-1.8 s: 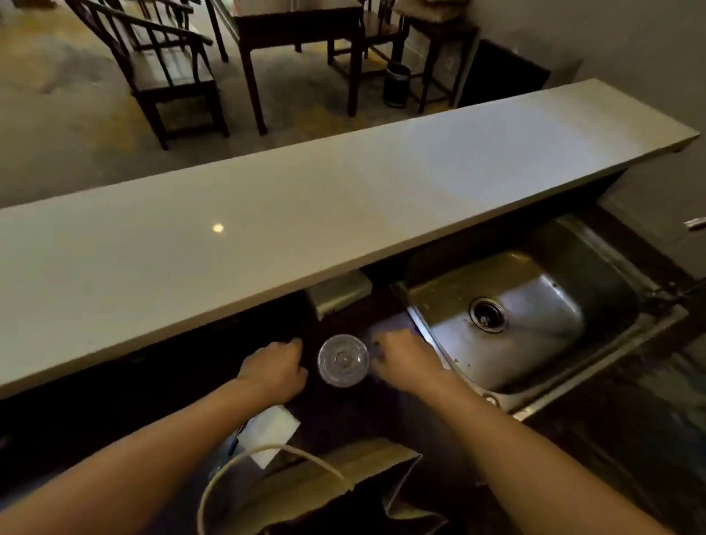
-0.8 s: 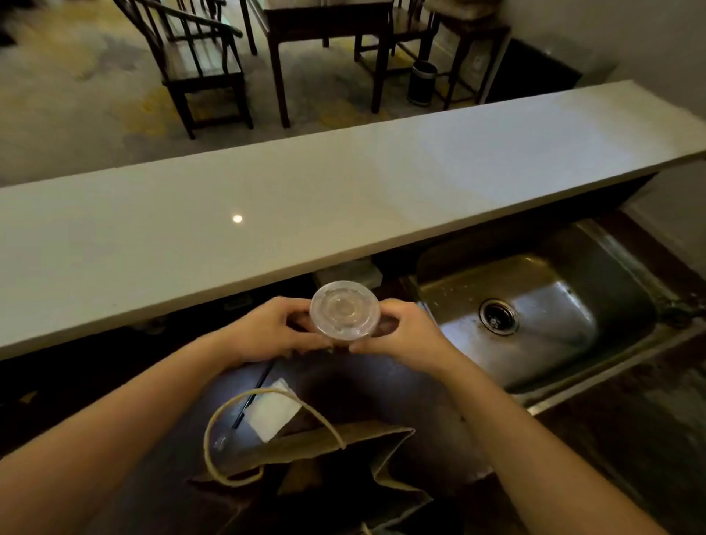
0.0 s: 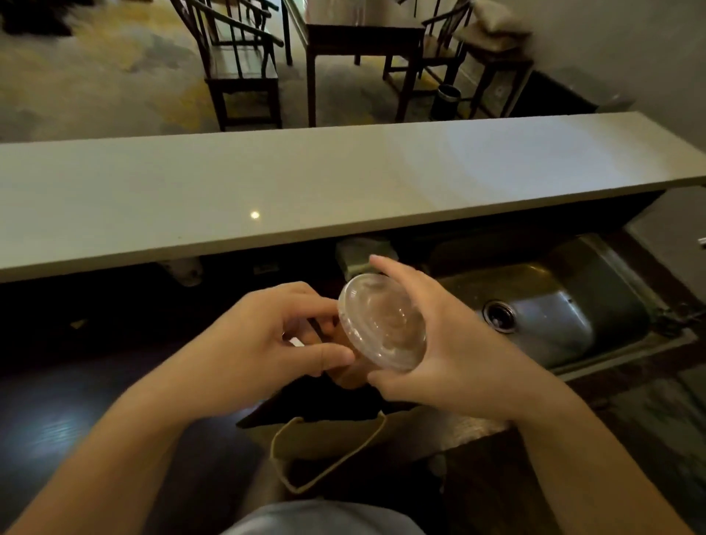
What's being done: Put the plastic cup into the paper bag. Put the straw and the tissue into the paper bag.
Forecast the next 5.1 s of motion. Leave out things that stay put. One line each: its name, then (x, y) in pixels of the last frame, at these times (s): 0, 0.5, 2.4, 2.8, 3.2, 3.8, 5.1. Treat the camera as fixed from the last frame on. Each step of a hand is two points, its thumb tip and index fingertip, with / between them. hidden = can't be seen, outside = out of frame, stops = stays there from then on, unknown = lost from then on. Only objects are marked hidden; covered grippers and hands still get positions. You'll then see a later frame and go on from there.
clear lidded plastic cup: (375, 329) (357, 366) hidden (353, 405) stops
brown paper bag: (331, 419) (331, 419) (355, 374) (348, 391) (339, 391) stops
wrapped black straw: (266, 348) (266, 348) (266, 348) (266, 348) (266, 348) (266, 348) (257, 303)
white folded tissue: (296, 342) (296, 342) (296, 342) (296, 342) (296, 342) (296, 342) (304, 269)
left hand: (354, 355)/(371, 328) (326, 383)/(331, 389) (351, 455)/(319, 345) (365, 463)/(315, 338) (268, 323)/(274, 309) (269, 336)/(271, 328) (235, 341)/(241, 337)
right hand: (367, 380)/(367, 257) (354, 415)/(348, 327) (352, 424)/(340, 370) (352, 397)/(332, 348) (414, 277)/(423, 296) (327, 318)/(323, 315) (316, 284)/(303, 263)

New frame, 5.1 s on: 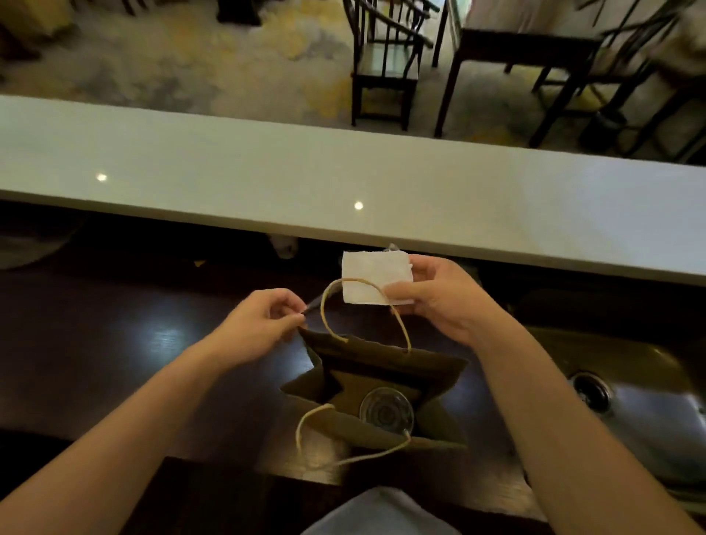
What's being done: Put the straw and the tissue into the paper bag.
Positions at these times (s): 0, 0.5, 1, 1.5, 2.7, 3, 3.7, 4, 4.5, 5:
wrapped black straw: (329, 292) (351, 289) (408, 373) (368, 364) (373, 359) (412, 356) (338, 383) (334, 385) (336, 393) hidden
white folded tissue: (376, 277) (392, 347) (374, 393) (384, 406) hidden hidden (331, 406) stops
left hand: (300, 319)/(306, 318) (302, 339)/(310, 336) (349, 367)/(349, 371) (314, 363)/(317, 366) (321, 376)/(325, 378) (346, 379)/(357, 356) (316, 429)/(336, 424) (319, 429)/(336, 425) (316, 425)/(336, 422) (339, 428)/(342, 425)
right hand: (383, 293)/(377, 270) (408, 354)/(397, 328) (394, 383)/(386, 391) (399, 392)/(378, 399) (345, 402)/(335, 373) (380, 366)/(370, 353) (381, 387)/(370, 372) (364, 387)/(365, 378) (373, 385)/(372, 390) (480, 463)/(467, 426)

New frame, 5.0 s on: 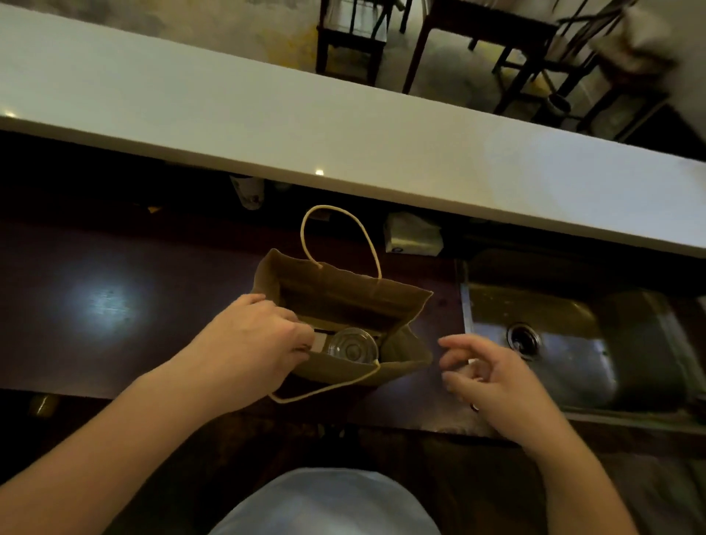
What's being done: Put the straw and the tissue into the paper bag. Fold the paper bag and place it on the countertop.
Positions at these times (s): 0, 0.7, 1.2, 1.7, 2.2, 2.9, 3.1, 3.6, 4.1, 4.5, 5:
brown paper bag: (342, 323) (342, 332) (334, 344) (338, 351) (334, 347) (331, 349) (330, 348) (357, 264) (403, 153) (408, 137) (405, 149)
left hand: (321, 346)/(322, 347) (284, 342)/(288, 292) (268, 336)/(286, 327) (268, 347)/(307, 325) (307, 339)/(313, 330) (289, 336)/(293, 321) (317, 342)/(307, 305) (332, 227)/(346, 221) (384, 82)/(392, 85) (389, 69)/(399, 74) (388, 91)/(398, 90)
right hand: (443, 376)/(433, 346) (395, 366)/(403, 324) (404, 356)/(392, 342) (399, 365)/(390, 342) (367, 350)/(357, 330) (384, 352)/(392, 338) (360, 363)/(365, 325) (424, 250)/(410, 236) (490, 97)/(483, 80) (485, 82)/(480, 69) (479, 109)/(470, 100)

